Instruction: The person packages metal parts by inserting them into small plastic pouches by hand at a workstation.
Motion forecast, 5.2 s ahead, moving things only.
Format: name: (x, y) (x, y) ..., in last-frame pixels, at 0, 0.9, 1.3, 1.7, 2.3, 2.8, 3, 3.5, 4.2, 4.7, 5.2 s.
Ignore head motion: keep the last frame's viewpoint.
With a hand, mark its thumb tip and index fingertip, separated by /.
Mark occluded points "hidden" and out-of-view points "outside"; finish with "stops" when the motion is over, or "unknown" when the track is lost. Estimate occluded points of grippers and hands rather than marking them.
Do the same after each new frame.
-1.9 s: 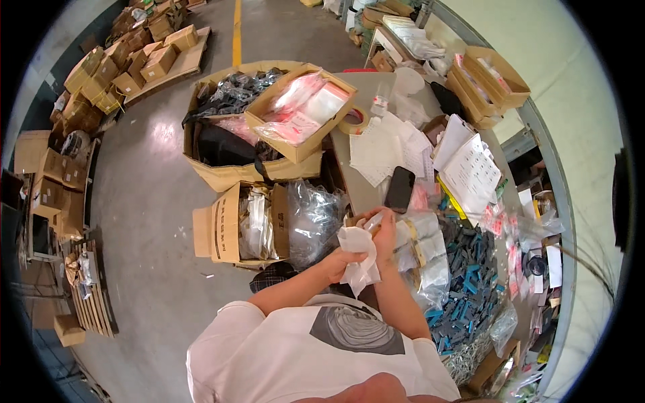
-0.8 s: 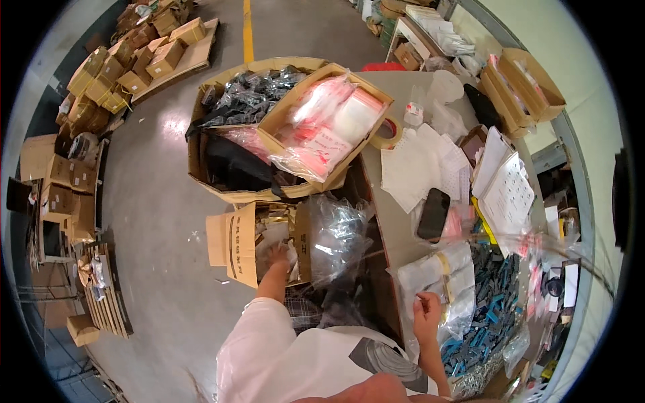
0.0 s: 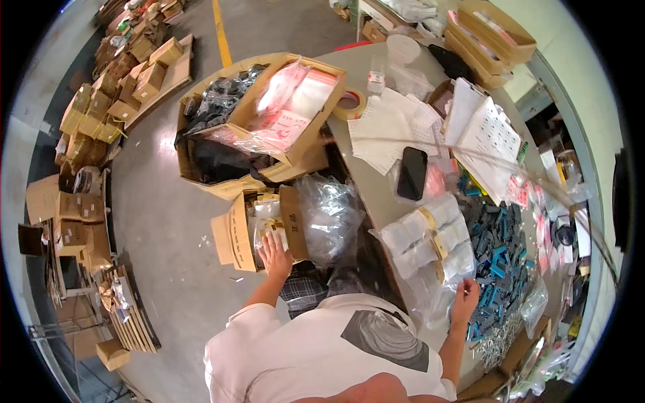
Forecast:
large clear bag of pouches: (433, 257) (425, 249) (425, 241) (422, 243) (428, 244) stops
stack of empty gold-topped pouches: (456, 264) (456, 262) (452, 252) (447, 302) (471, 344) (466, 341) (465, 338) (449, 326) (442, 317) stops
left hand: (286, 250)/(274, 234) (401, 238)/(404, 223) (424, 236)/(428, 221) (417, 215)/(421, 204) (454, 331)/(463, 328) (451, 325)/(452, 324) (454, 321)/(454, 320) (451, 318)/(449, 311) (474, 322)/(471, 322) (475, 339)/(478, 338) (433, 326)/(439, 331)
right hand: (461, 284)/(465, 280) (436, 275)/(436, 269) (439, 247)/(431, 248) (436, 314)/(444, 294) (452, 348)/(462, 327) (448, 350)/(463, 325) (447, 349)/(458, 323) (441, 335)/(457, 315) (457, 321)/(473, 315) (465, 332)/(464, 328) outside/(483, 402)

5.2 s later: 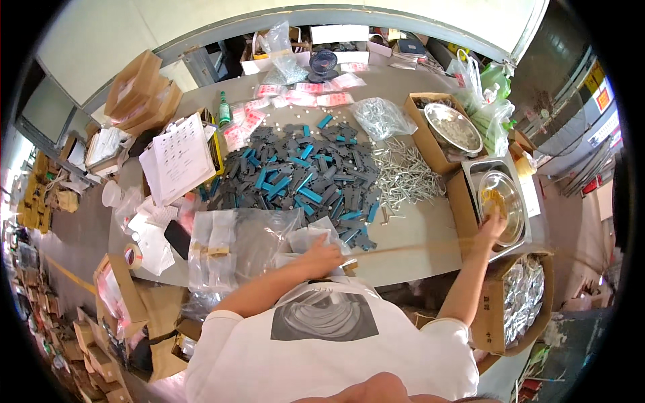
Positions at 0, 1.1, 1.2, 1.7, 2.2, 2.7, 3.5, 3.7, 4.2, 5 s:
fanned bunch of filled gold-topped pouches: hidden (330, 238) (324, 230) (315, 187) (315, 186) (337, 199) (330, 200) (315, 200) (310, 168) (347, 186)
left hand: (330, 266)/(339, 261) (322, 220)/(313, 228) (316, 210)/(312, 222) (309, 184)/(311, 176) (317, 182)/(322, 177) (340, 220)/(325, 216) (336, 207)/(335, 197) (320, 190)/(315, 175) (317, 184)/(321, 177) (343, 216)/(329, 218)
right hand: (490, 207)/(487, 207) (336, 191)/(332, 200) (341, 187)/(335, 197) (350, 193)/(346, 198) (357, 238)/(361, 235) (348, 207)/(349, 206) (361, 181)/(361, 181) (353, 231)/(368, 233) (365, 262)/(370, 255) (349, 209)/(347, 206)

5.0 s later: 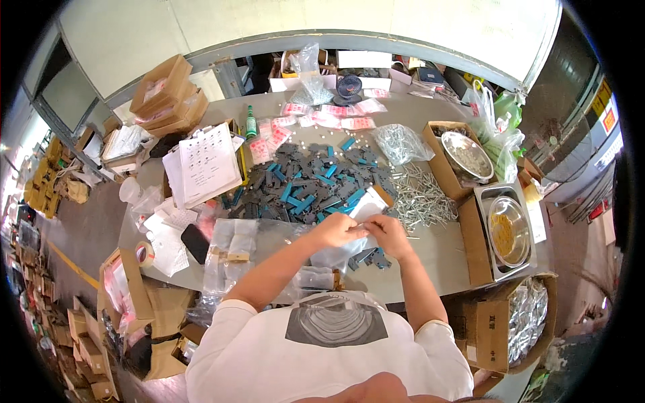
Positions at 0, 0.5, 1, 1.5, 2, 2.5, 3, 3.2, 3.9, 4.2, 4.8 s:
fanned bunch of filled gold-topped pouches: (369, 205) (337, 187) (335, 208) (334, 203) (346, 202) (350, 219) (348, 208) (327, 210) (321, 192) (323, 200) (326, 207)
left hand: (364, 232)/(350, 233) (350, 213)/(349, 215) (338, 205)/(337, 219) (336, 204)/(334, 192) (335, 232)/(339, 230) (344, 253)/(332, 250) (348, 226)/(344, 227) (332, 209)/(332, 213) (330, 204)/(325, 197) (329, 213)/(321, 215) (330, 225)/(330, 212)
right hand: (370, 225)/(368, 223) (359, 201)/(355, 203) (369, 187)/(364, 188) (343, 245)/(346, 247) (334, 274)/(335, 270) (348, 244)/(349, 240) (362, 213)/(358, 215) (356, 209)/(355, 214) (347, 239)/(354, 243) (350, 263)/(356, 260) (356, 247)/(356, 243)

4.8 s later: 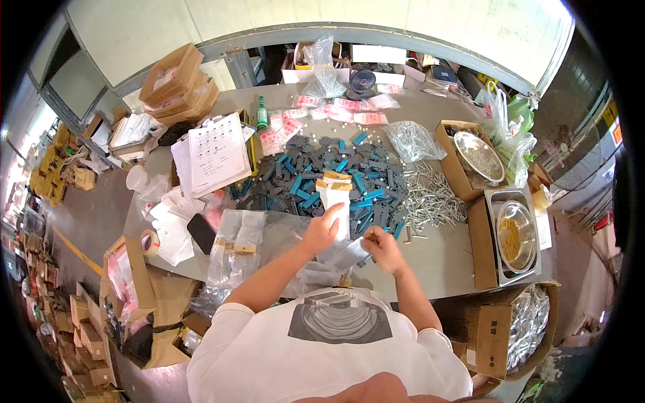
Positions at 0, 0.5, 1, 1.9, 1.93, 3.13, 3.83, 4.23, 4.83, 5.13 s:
fanned bunch of filled gold-topped pouches: (336, 201) (355, 208) (347, 212) (343, 195) (344, 196) (354, 188) (343, 200) (328, 188) (346, 198) (336, 198)
left hand: (339, 220)/(340, 207) (355, 241)/(347, 240) (343, 200)/(350, 202) (339, 231)/(341, 226) (342, 234)/(342, 228) (359, 220)/(355, 219) (346, 207)/(347, 213) (333, 205)/(331, 187) (346, 222)/(345, 205) (331, 210)/(325, 190)
right hand: (364, 243)/(364, 240) (358, 233)/(358, 230) (378, 194)/(373, 194) (359, 253)/(364, 248) (359, 251)/(364, 245) (371, 204)/(369, 206) (359, 194)/(355, 202) (352, 250)/(358, 248) (358, 222)/(361, 218) (368, 227)/(371, 228)

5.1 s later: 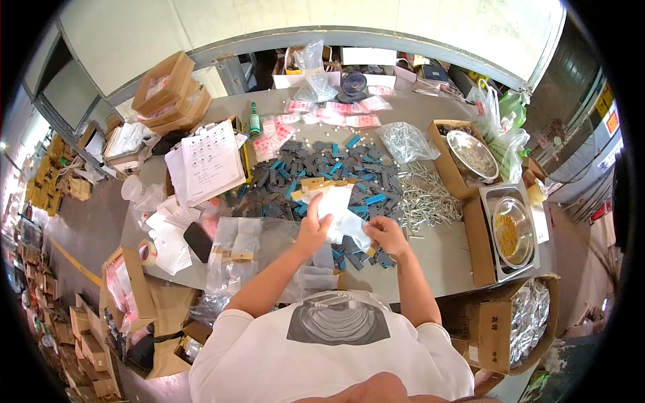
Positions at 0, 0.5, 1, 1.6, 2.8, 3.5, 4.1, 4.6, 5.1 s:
fanned bunch of filled gold-topped pouches: (332, 203) (310, 192) (352, 193) (340, 209) (324, 194) (356, 201) (343, 206) (326, 195) (325, 202)
left hand: (327, 214)/(320, 195) (316, 203)/(318, 193) (353, 233)/(350, 232) (341, 205)/(347, 212) (328, 213)/(332, 209) (352, 236)/(343, 237) (343, 201)/(348, 206) (326, 201)/(330, 191) (323, 206)/(320, 197)
right hand: (364, 230)/(368, 231) (378, 222)/(376, 219) (356, 224)/(356, 223) (377, 194)/(373, 192) (347, 246)/(347, 241) (357, 226)/(360, 226) (377, 193)/(371, 193) (349, 225)/(348, 230) (337, 273)/(338, 268)

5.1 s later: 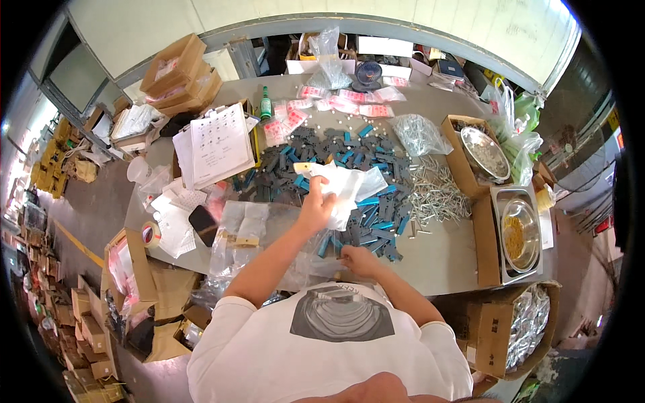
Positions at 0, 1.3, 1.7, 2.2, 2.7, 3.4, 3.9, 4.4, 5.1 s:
fanned bunch of filled gold-topped pouches: (336, 190) (341, 200) (335, 200) (332, 205) (300, 216) (294, 212) (317, 186) (276, 206) (321, 202)
single small translucent pouch: (371, 182) (371, 182) (371, 182) (367, 186) (368, 138) (345, 127) (325, 176) hidden hidden
left hand: (333, 194)/(331, 185) (336, 186)/(343, 195) (335, 187)/(340, 191) (337, 210)/(340, 209) (303, 232)/(305, 227) (304, 228)/(303, 221) (332, 208)/(334, 211) (286, 218)/(251, 210) (325, 226)/(325, 224)
right hand: (343, 263)/(344, 258) (380, 188)/(377, 188) (355, 195)/(352, 197) (381, 184)/(381, 183) (381, 143)/(380, 144) (352, 141)/(359, 137) (339, 205)/(340, 208) (338, 263)/(339, 256) (358, 238)/(356, 234)

